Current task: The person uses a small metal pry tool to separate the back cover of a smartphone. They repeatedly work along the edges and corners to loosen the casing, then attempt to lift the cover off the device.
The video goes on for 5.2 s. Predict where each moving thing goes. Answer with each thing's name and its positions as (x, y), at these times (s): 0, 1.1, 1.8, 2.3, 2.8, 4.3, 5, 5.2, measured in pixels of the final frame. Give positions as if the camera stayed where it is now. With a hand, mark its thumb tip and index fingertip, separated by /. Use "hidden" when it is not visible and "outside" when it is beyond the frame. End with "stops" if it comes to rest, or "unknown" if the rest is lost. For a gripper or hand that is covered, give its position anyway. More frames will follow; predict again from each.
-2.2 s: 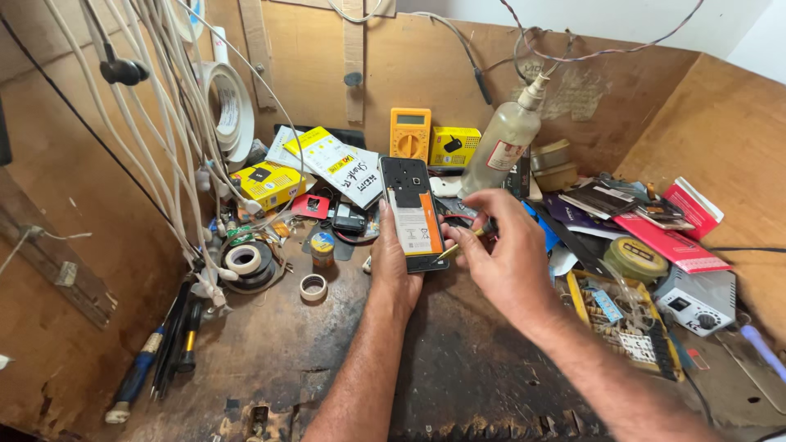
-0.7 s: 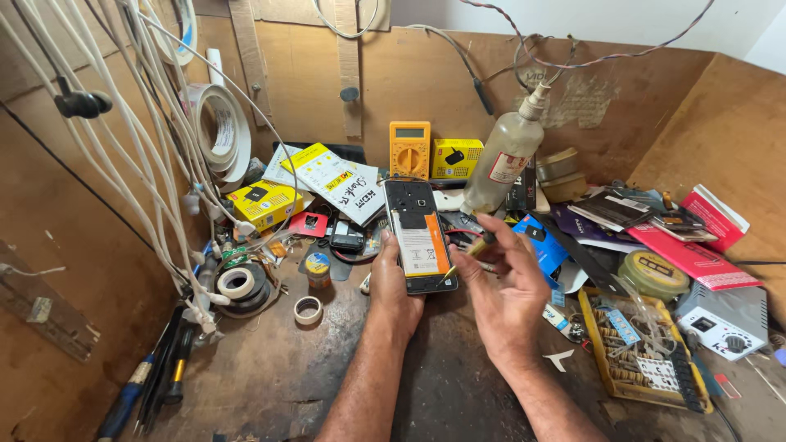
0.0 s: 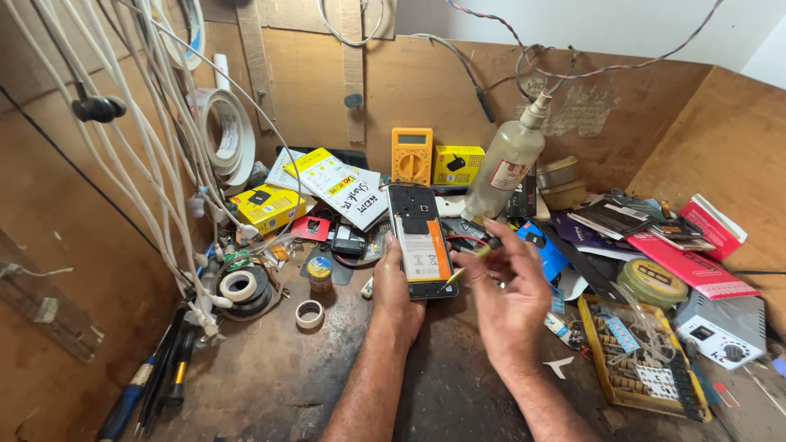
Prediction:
black smartphone: (421, 241) (417, 236) (418, 239) (414, 233) (426, 238) (457, 250) (437, 249) (462, 261)
thin yellow-green screwdriver: (470, 263) (455, 282) (467, 282) (539, 257) (496, 268) hidden (521, 307) (521, 307)
left hand: (387, 234)/(426, 227) (387, 232)/(426, 231) (385, 232)/(422, 231) (379, 226)/(421, 219) (387, 232)/(439, 222) (458, 244)/(436, 209) (428, 251)/(397, 230) (414, 242)/(420, 240)
right hand: (462, 258)/(489, 221) (437, 290)/(451, 275) (454, 281)/(465, 278) (523, 247)/(517, 264) (500, 275)/(506, 265) (494, 262)/(475, 256) (478, 261)/(471, 260) (518, 256)/(506, 257)

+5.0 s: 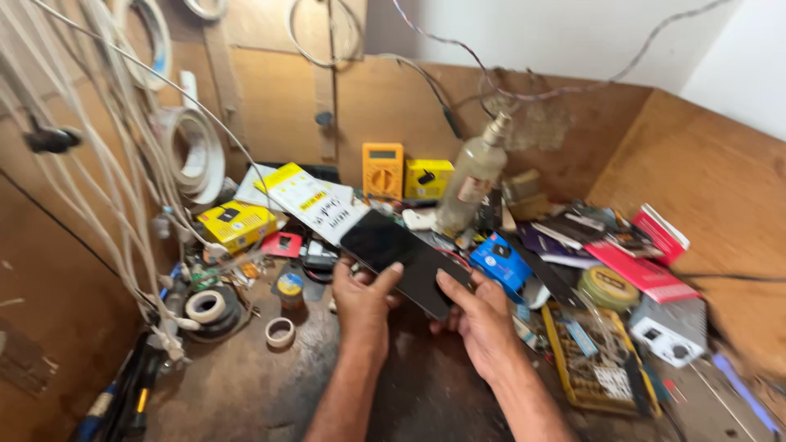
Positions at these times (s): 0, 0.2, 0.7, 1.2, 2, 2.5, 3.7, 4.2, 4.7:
black smartphone: (405, 263) (428, 274) (407, 309) (395, 300) (396, 305) (396, 304) (385, 306) stops
left hand: (398, 265)/(368, 244) (384, 256)/(390, 253) (402, 320)/(391, 302) (392, 303)/(388, 301) (377, 297)/(365, 302) (396, 305)/(359, 279) (185, 389)/(178, 352) (207, 346)/(204, 342) (172, 364)/(176, 352)
right hand: (445, 274)/(439, 272) (483, 268)/(473, 269) (448, 248)/(437, 260) (525, 254)/(516, 262) (450, 301)/(457, 301) (445, 303)/(453, 301) (217, 391)/(208, 379) (226, 381)/(220, 366) (217, 376)/(219, 367)

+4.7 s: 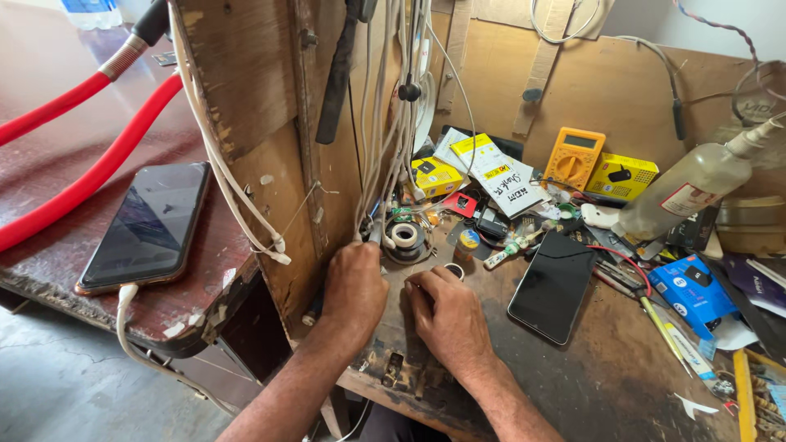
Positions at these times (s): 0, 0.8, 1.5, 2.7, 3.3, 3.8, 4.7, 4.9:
black smartphone: (553, 285) (553, 285) (553, 285) (553, 285) (553, 285) (558, 284) (550, 249) (550, 245)
small metal ejector pin: hidden hidden hidden (436, 253) (558, 276) hidden hidden hidden
left hand: (371, 271)/(374, 263) (387, 270)/(384, 256) (380, 263)/(379, 257) (426, 260)/(416, 239) (559, 278)/(546, 256) (581, 297)/(536, 240) (565, 230)/(550, 221) (561, 230)/(546, 221)
right hand: (411, 290)/(412, 284) (416, 291)/(415, 285) (416, 292)/(419, 287) (440, 275)/(448, 248) (569, 293)/(570, 277) (626, 304)/(631, 284) (610, 301)/(609, 292) (609, 299)/(607, 296)

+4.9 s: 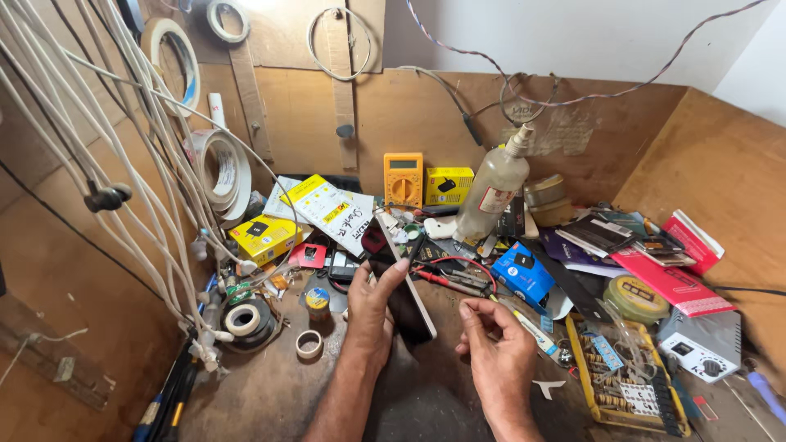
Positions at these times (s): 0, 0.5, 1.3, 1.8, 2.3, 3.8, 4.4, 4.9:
small metal ejector pin: hidden (429, 306) (430, 301) (429, 305) (430, 310) hidden hidden (438, 336)
left hand: (400, 264)/(390, 255) (406, 267)/(390, 258) (408, 269)/(389, 260) (408, 269)/(387, 259) (411, 268)/(389, 257) (431, 288)/(370, 253) (426, 286)/(366, 255) (422, 282)/(363, 258)
right hand: (463, 311)/(462, 307) (449, 303)/(446, 298) (445, 304)/(443, 295) (442, 308)/(441, 301) (440, 312)/(440, 303) (440, 342)/(447, 342) (444, 339)/(454, 347) (446, 329)/(455, 337)

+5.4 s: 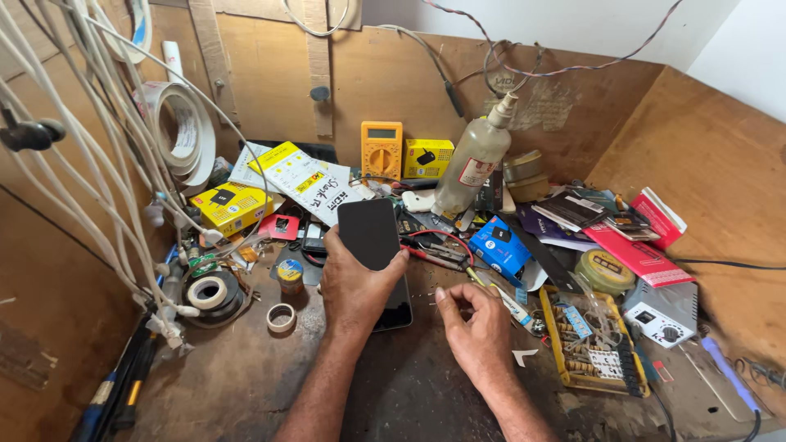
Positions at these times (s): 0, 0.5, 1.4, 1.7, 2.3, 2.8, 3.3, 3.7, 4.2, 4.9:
flat metal pry tool with white, blue and yellow label: (515, 308) (515, 308) (515, 308) (515, 308) (515, 308) (515, 308) (515, 308) (507, 297) (500, 285) (515, 257)
small metal ejector pin: (425, 295) (451, 305) stops
black SIM card tray: hidden hidden hidden hidden (421, 313) (418, 310) (414, 288) (438, 292) (465, 296) (465, 296)
left hand: (404, 252)/(343, 224) (387, 237)/(353, 221) (401, 243)/(365, 222) (406, 244)/(365, 221) (354, 231)/(371, 232) (353, 230)/(370, 242) (347, 230)/(359, 254) (344, 230)/(367, 226) (336, 229)/(360, 222) (370, 226)/(371, 224)
right hand: (439, 294)/(445, 306) (476, 289)/(493, 284) (423, 306)/(422, 307) (423, 308)/(421, 308) (423, 309)/(420, 310) (420, 308)/(416, 309) (416, 290)/(417, 288) (450, 280)/(446, 280) (497, 290)/(512, 290) (516, 253)/(521, 247)

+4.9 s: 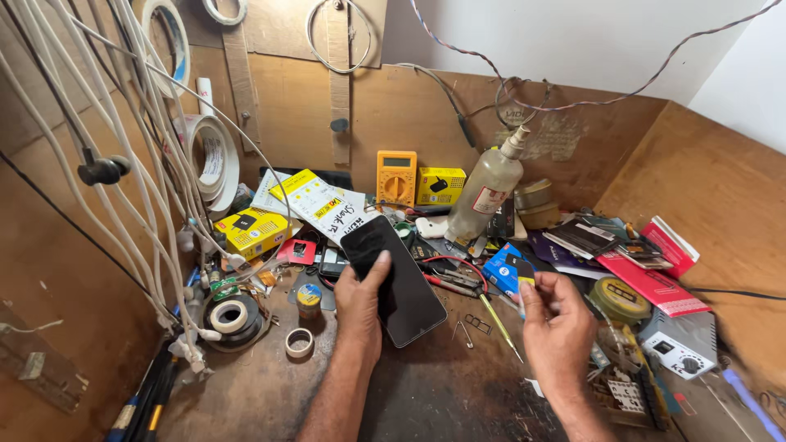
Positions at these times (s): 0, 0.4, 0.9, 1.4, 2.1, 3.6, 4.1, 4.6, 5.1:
black smartphone: (393, 281) (390, 274) (383, 271) (384, 273) (384, 274) (382, 270) (383, 262) (374, 261) (375, 261)
flat metal pry tool with white, blue and yellow label: (526, 289) (467, 278) (501, 269) (547, 283) (565, 290) (480, 277) (447, 304) (460, 287) (449, 292)
left hand: (384, 255)/(384, 253) (400, 240)/(385, 233) (390, 236)/(377, 232) (391, 238)/(378, 230) (389, 239)/(377, 233) (383, 237)/(372, 228) (405, 243)/(371, 229) (397, 242)/(357, 224) (401, 243)/(355, 224)
right hand: (526, 284)/(531, 277) (445, 273)/(447, 263) (496, 265)/(490, 262) (550, 277)/(540, 280) (533, 307)/(540, 297) (471, 281)/(457, 274) (421, 305)/(434, 316) (465, 285)/(454, 288) (444, 294)/(442, 280)

